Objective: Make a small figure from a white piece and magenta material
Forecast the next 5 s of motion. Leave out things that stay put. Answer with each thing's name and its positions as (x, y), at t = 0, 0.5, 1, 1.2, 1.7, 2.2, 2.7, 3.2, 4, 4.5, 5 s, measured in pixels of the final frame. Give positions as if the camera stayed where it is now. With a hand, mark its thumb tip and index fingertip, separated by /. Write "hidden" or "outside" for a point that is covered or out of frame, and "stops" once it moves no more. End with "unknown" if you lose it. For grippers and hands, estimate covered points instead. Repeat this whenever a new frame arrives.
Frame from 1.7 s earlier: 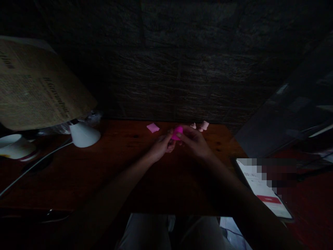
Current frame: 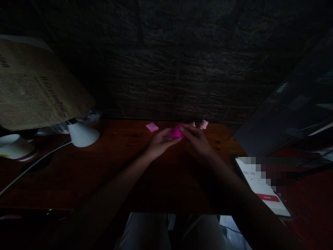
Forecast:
left hand: (182, 139)/(179, 131) (179, 138)/(178, 133) (178, 136)/(178, 132) (178, 135)/(177, 132) (175, 131)/(175, 130) (179, 138)/(178, 128) (179, 140)/(177, 128) (175, 133)/(176, 128) (173, 130)/(172, 125) (176, 134)/(175, 129) (175, 132)/(175, 129)
right hand: (179, 128)/(175, 127) (178, 131)/(173, 127) (179, 130)/(175, 127) (179, 130)/(175, 126) (174, 137)/(171, 129) (177, 133)/(174, 128) (178, 132)/(175, 129) (177, 135)/(174, 129) (174, 138)/(174, 126) (175, 138)/(174, 129) (176, 135)/(174, 130)

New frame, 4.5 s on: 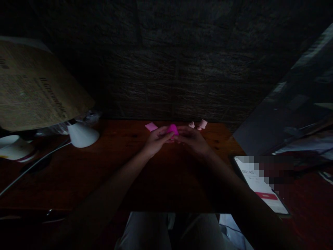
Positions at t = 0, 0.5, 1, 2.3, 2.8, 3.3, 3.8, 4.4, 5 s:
magenta craft material: (172, 131) (174, 131) (172, 130) (172, 131) (174, 134) (173, 135) (172, 134) (174, 136) (172, 142)
left hand: (175, 134)/(174, 128) (174, 132)/(174, 129) (178, 137)/(176, 131) (173, 128)/(173, 126) (175, 134)/(177, 128) (177, 140)/(178, 128) (174, 130)/(177, 127) (173, 134)/(178, 128) (173, 143)/(176, 133)
right hand: (174, 137)/(174, 129) (175, 135)/(174, 130) (176, 133)/(175, 130) (177, 130)/(175, 132) (178, 129)/(176, 134) (177, 132)/(173, 138) (175, 132)/(172, 136) (175, 136)/(172, 141) (178, 136)/(171, 145)

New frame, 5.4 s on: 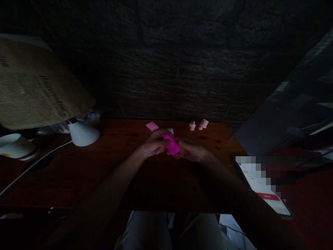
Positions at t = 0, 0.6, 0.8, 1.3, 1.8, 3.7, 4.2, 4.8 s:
magenta craft material: (172, 144) (172, 136) (173, 135) (172, 133) (172, 132) (171, 138) (174, 129) (174, 131)
left hand: (171, 142)/(172, 137) (173, 129)/(176, 128) (174, 130)/(176, 127) (174, 132)/(175, 126) (174, 131)/(177, 127) (170, 127)/(171, 134) (175, 131)/(175, 121) (177, 138)/(177, 125)
right hand: (178, 141)/(170, 148) (169, 141)/(167, 137) (169, 139)/(167, 137) (172, 137)/(170, 130) (172, 135)/(171, 127) (171, 139)/(165, 130) (177, 131)/(173, 122) (177, 134)/(173, 127)

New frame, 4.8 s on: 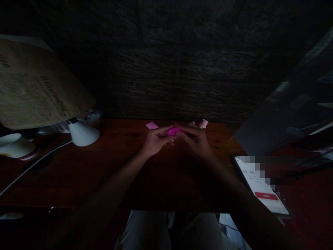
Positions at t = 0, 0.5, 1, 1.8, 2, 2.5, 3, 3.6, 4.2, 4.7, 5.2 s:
left hand: (177, 138)/(177, 126) (175, 132)/(178, 128) (177, 134)/(175, 123) (177, 133)/(179, 136) (176, 134)/(179, 134) (174, 130)/(176, 126) (171, 129)/(172, 122) (175, 132)/(174, 125) (175, 132)/(176, 125) (175, 132)/(176, 128) (179, 138)/(178, 129)
right hand: (177, 134)/(173, 127) (176, 134)/(173, 123) (176, 130)/(172, 124) (176, 130)/(172, 130) (174, 131)/(172, 130) (174, 137)/(180, 118) (175, 133)/(175, 121) (171, 140)/(170, 133) (171, 140)/(169, 137) (172, 139)/(170, 133) (177, 128)/(176, 134)

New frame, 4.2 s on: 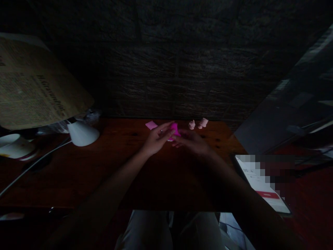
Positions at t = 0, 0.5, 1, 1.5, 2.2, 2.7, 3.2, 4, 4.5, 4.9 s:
magenta craft material: (173, 132) (174, 133) (175, 131) (176, 137) (180, 131) (178, 135) stops
left hand: (175, 132)/(175, 124) (175, 132)/(176, 127) (179, 138)/(177, 129) (181, 143)/(178, 133) (175, 130)/(177, 126) (178, 131)/(179, 135) (177, 130)/(178, 133) (177, 130)/(176, 131) stops
right hand: (171, 139)/(169, 136) (172, 138)/(170, 132) (176, 127)/(175, 133) (176, 130)/(175, 134) (182, 124)/(179, 130) (178, 128)/(174, 127) (179, 127)/(176, 126) (178, 129)/(175, 127) (181, 123)/(179, 132) (178, 129)/(178, 129)

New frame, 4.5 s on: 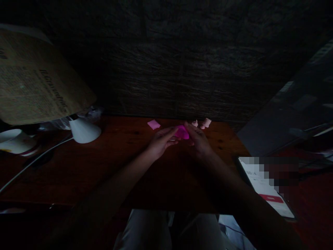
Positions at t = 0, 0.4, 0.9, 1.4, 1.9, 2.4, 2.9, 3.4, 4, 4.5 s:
right hand: (185, 122)/(182, 131) (182, 128)/(181, 128) (184, 123)/(181, 128) (182, 127)/(180, 126) (186, 123)/(183, 128) (183, 126)/(182, 126) (182, 129)/(180, 129) (183, 125)/(181, 130) (181, 128)/(178, 127) (181, 127)/(179, 127)

